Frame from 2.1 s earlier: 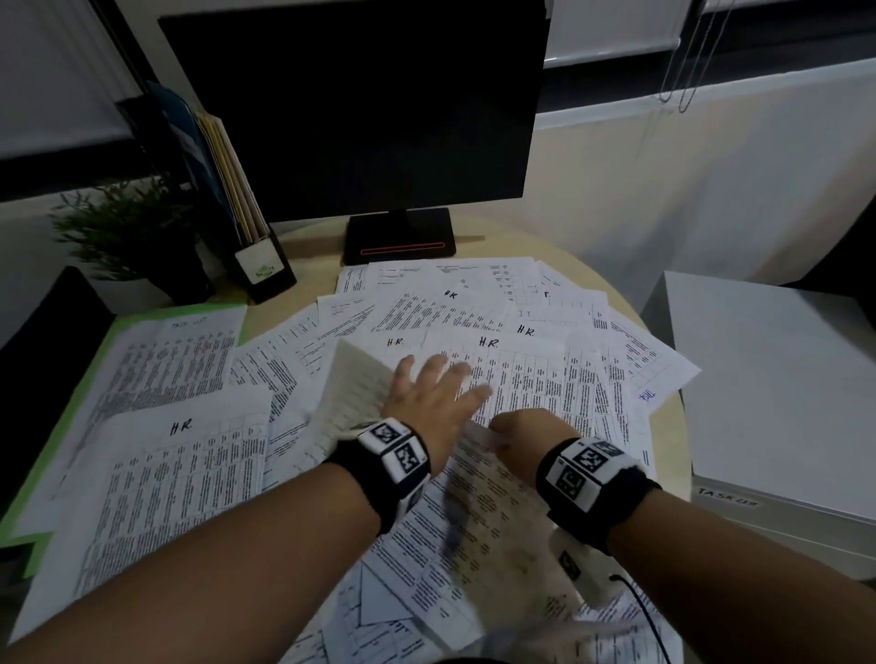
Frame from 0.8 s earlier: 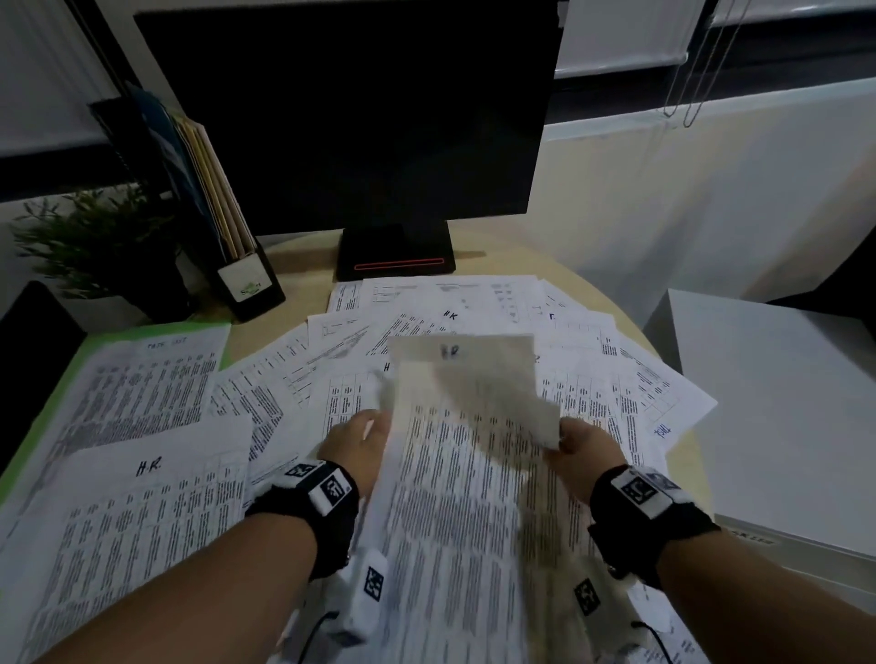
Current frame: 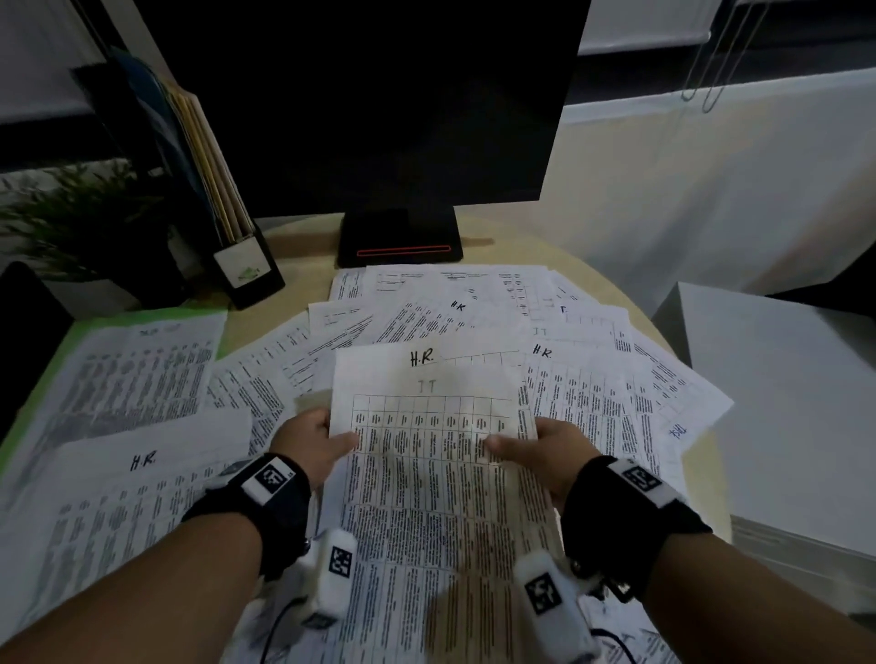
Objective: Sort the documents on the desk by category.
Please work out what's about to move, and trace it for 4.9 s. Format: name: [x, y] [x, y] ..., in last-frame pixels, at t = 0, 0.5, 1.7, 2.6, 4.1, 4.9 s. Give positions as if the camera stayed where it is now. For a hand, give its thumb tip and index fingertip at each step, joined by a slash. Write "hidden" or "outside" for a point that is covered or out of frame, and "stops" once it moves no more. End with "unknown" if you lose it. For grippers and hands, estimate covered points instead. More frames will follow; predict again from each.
stack of printed sheets marked HR: [431, 363] [440, 405] [509, 434] [535, 342] [507, 479] [559, 451]
printed sheets faintly marked IT: [431, 520] [412, 517] [398, 484] [428, 502] hidden hidden
left hand: [354, 434]/[347, 425] [351, 439]/[348, 433] [333, 404]/[321, 414] [428, 408]/[399, 377] [368, 434]/[366, 429] [361, 483]/[353, 453]
right hand: [466, 439]/[501, 442] [508, 453]/[496, 448] [534, 431]/[542, 432] [605, 289]/[581, 269] [601, 406]/[605, 403] [583, 446]/[596, 447]

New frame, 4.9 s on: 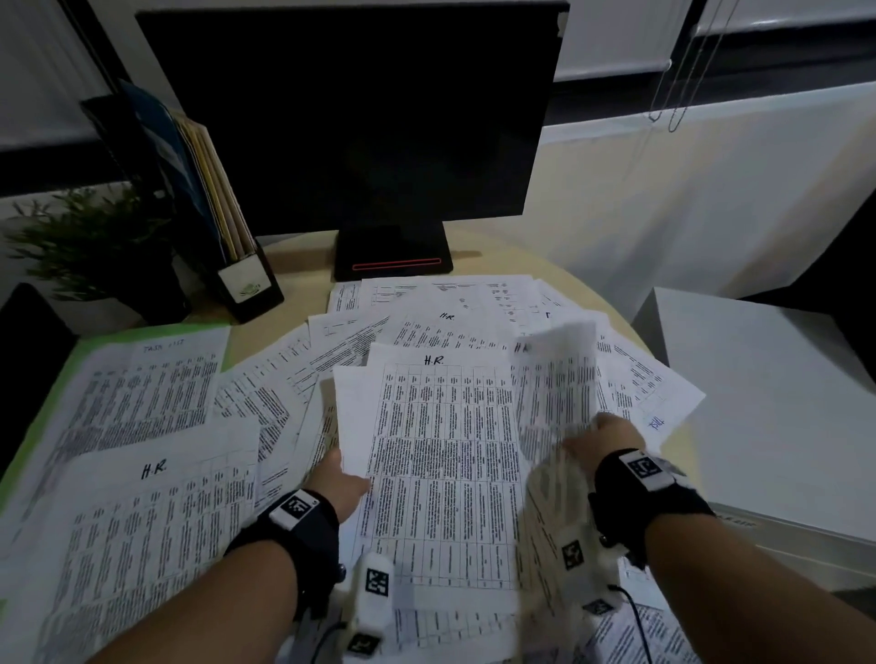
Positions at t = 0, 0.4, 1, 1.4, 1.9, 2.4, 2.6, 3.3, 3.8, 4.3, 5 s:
stack of printed sheets marked HR: [547, 438] [600, 302] [658, 204] [501, 397] [508, 445] [437, 463] [430, 452] [424, 463] [426, 463] [422, 469] [425, 471]
single printed sheet marked HR: [438, 329] [438, 329] [438, 329] [438, 329] [438, 329] [438, 329] [438, 329] [440, 298] [423, 316] [444, 295] [450, 297]
left hand: [365, 484]/[355, 456] [365, 484]/[356, 454] [362, 479]/[350, 452] [357, 460]/[352, 445] [368, 469]/[353, 450] [351, 435]/[347, 419] [339, 431]/[340, 417] [347, 432]/[346, 418] stops
right hand: [571, 440]/[582, 440] [666, 320]/[678, 327] [679, 273]/[683, 281] [554, 383]/[561, 374] [575, 407]/[570, 415] [496, 380]/[498, 385] [511, 354]/[525, 350] [503, 319]/[501, 322] [435, 368]/[441, 365] [481, 340]/[491, 351] [490, 340]/[486, 347]

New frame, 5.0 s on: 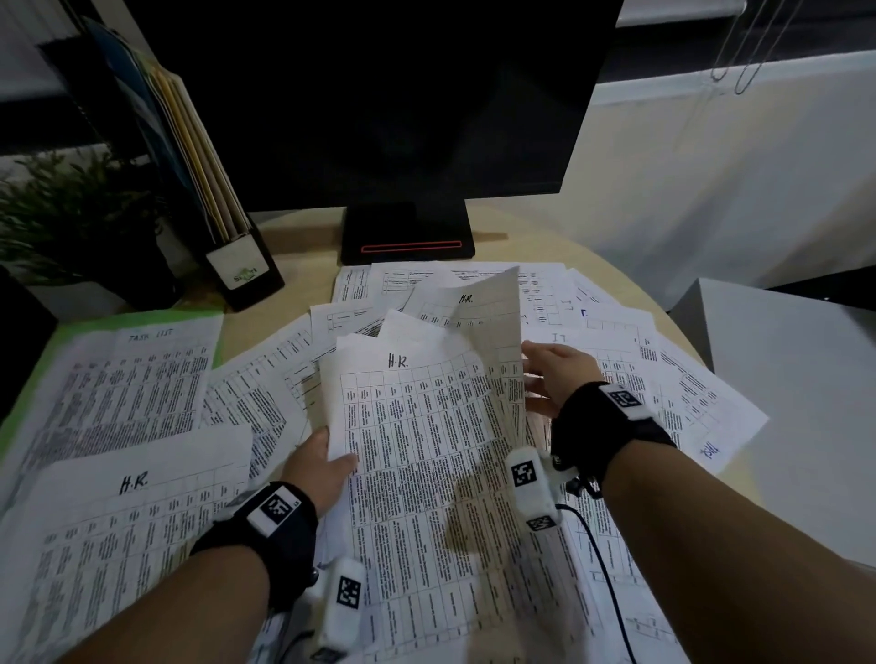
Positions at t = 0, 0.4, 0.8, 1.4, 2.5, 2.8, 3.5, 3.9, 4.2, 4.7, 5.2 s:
stack of printed sheets marked HR: [438, 493] [440, 491] [443, 496] [450, 495] [454, 502] [453, 502] [452, 475] [448, 478] [440, 480] [457, 483] [434, 483]
single printed sheet marked HR: [482, 315] [473, 318] [460, 314] [514, 336] [601, 314] [628, 291] [440, 473] hidden hidden hidden hidden
left hand: [352, 451]/[350, 436] [352, 450]/[349, 432] [352, 449]/[349, 434] [358, 452]/[348, 439] [363, 486]/[325, 424] [359, 480]/[312, 402] [368, 486]/[335, 437] [361, 490]/[330, 437] [361, 496]/[332, 439] [360, 495]/[336, 439] [366, 498]/[314, 428]
right hand: [520, 348]/[514, 355] [509, 349]/[506, 356] [504, 337]/[523, 349] [535, 365]/[566, 341] [689, 278]/[673, 263] [708, 262]/[705, 253] [583, 449]/[621, 415] [562, 475]/[578, 459] [527, 456]/[541, 470] [608, 454]/[608, 445] [541, 468]/[551, 481]

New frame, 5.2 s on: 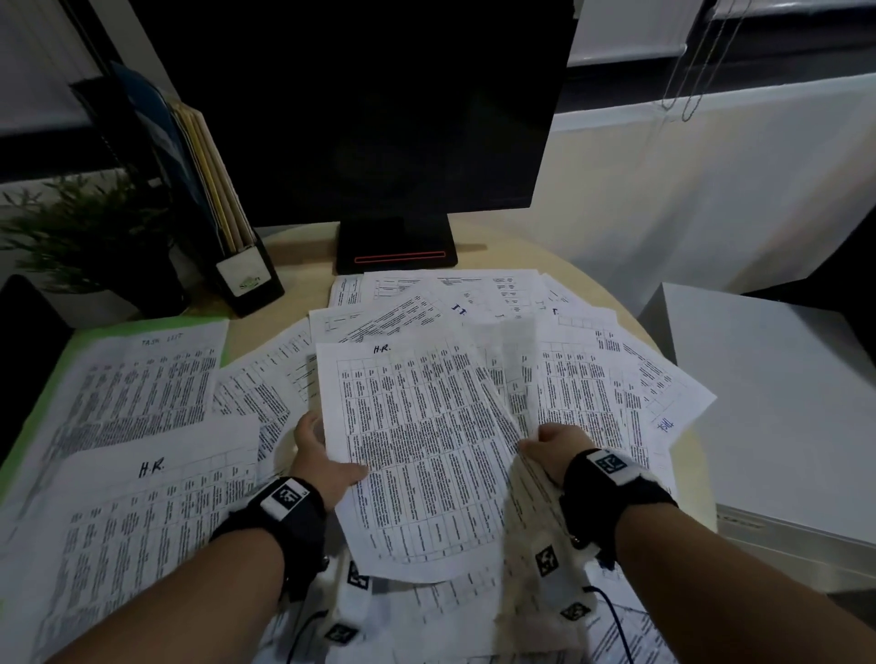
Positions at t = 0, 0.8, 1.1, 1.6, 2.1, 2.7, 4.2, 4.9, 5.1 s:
stack of printed sheets marked HR: [424, 459] [497, 275] [542, 250] [515, 328] [531, 341] [543, 361] outside [56, 599] [56, 599]
printed sheets faintly marked IT: hidden hidden hidden hidden hidden hidden [354, 501] [369, 526] [446, 514]
left hand: [364, 474]/[315, 415] [411, 338]/[421, 313] [415, 272]/[413, 234] [453, 329]/[426, 284] [427, 304]/[412, 262] [408, 314]/[410, 293] [52, 576]/[22, 522] [344, 552]/[337, 492] [358, 510]/[335, 465]
right hand: [518, 441]/[527, 453] [568, 323]/[556, 292] [613, 242]/[643, 188] [559, 286]/[603, 239] [619, 255]/[663, 213] [647, 241]/[648, 191] [234, 569]/[256, 583] [437, 509]/[444, 509] [522, 483]/[521, 479]

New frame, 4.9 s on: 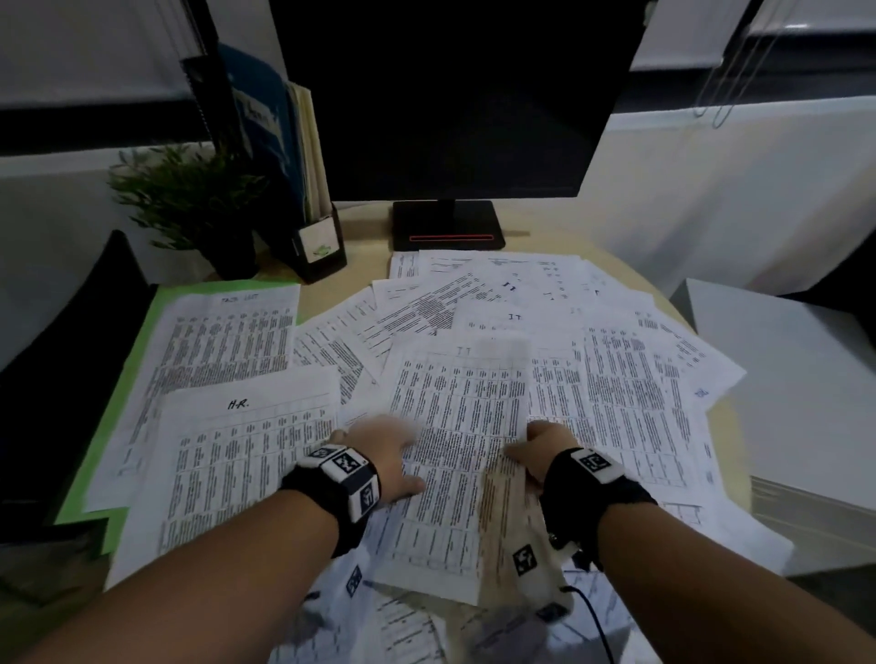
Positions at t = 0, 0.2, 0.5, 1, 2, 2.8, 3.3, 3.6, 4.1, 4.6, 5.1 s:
printed sheets faintly marked IT: [449, 459] [513, 454] [558, 431] [549, 446] [550, 433] [552, 429] [554, 427] [547, 437] [558, 429] [550, 426] [520, 407]
single printed sheet marked HR: hidden hidden hidden [433, 373] [414, 350] [322, 409] [256, 451] stops
left hand: [428, 479]/[413, 434] [436, 447]/[409, 411] [449, 440]/[404, 417] [468, 429]/[429, 420] [325, 341]/[322, 339] unknown
right hand: [505, 450]/[511, 450] [580, 431]/[576, 431] [621, 422]/[618, 421] [612, 443]/[610, 448] [612, 427]/[611, 430] unknown

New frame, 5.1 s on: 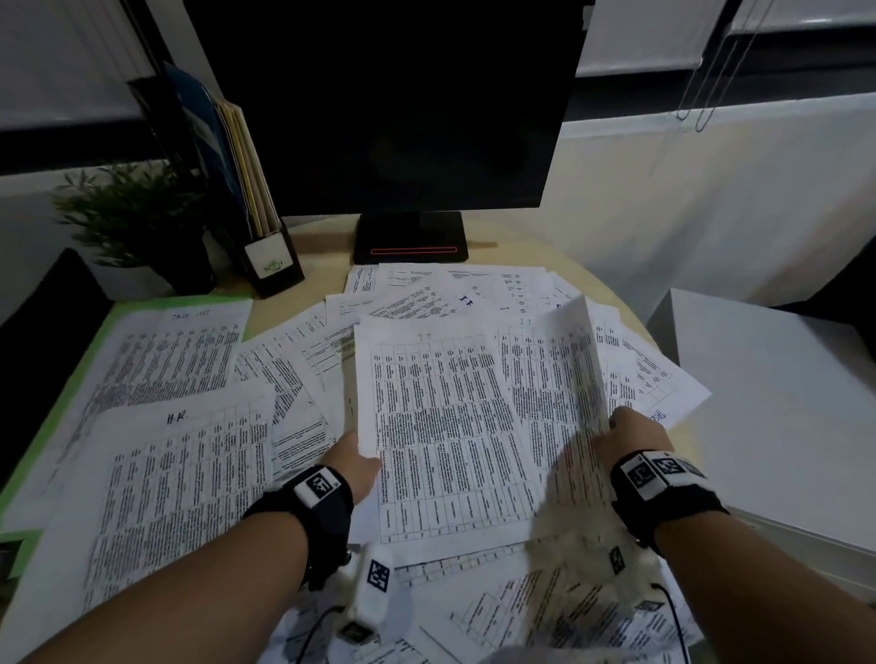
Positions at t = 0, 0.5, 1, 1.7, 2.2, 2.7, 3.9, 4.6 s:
printed sheets faintly marked IT: [452, 431] [449, 436] [439, 435] [457, 394] [509, 397] [511, 401] [505, 401] [504, 408]
few printed sheets boldly marked IT: hidden hidden hidden hidden [397, 428] [399, 435] [374, 439] [398, 259]
left hand: [373, 457]/[374, 449] [371, 458]/[372, 445] [367, 460]/[356, 444] [398, 434]/[376, 412] [380, 434]/[339, 405] [375, 432]/[345, 429] [321, 393]/[314, 390] [338, 248]/[335, 231]
right hand: [608, 437]/[612, 439] [563, 411]/[561, 398] [536, 418]/[516, 409] [553, 396]/[543, 393] [577, 447]/[577, 440] [583, 486]/[581, 467] [585, 464]/[584, 459] [576, 452]/[580, 447]

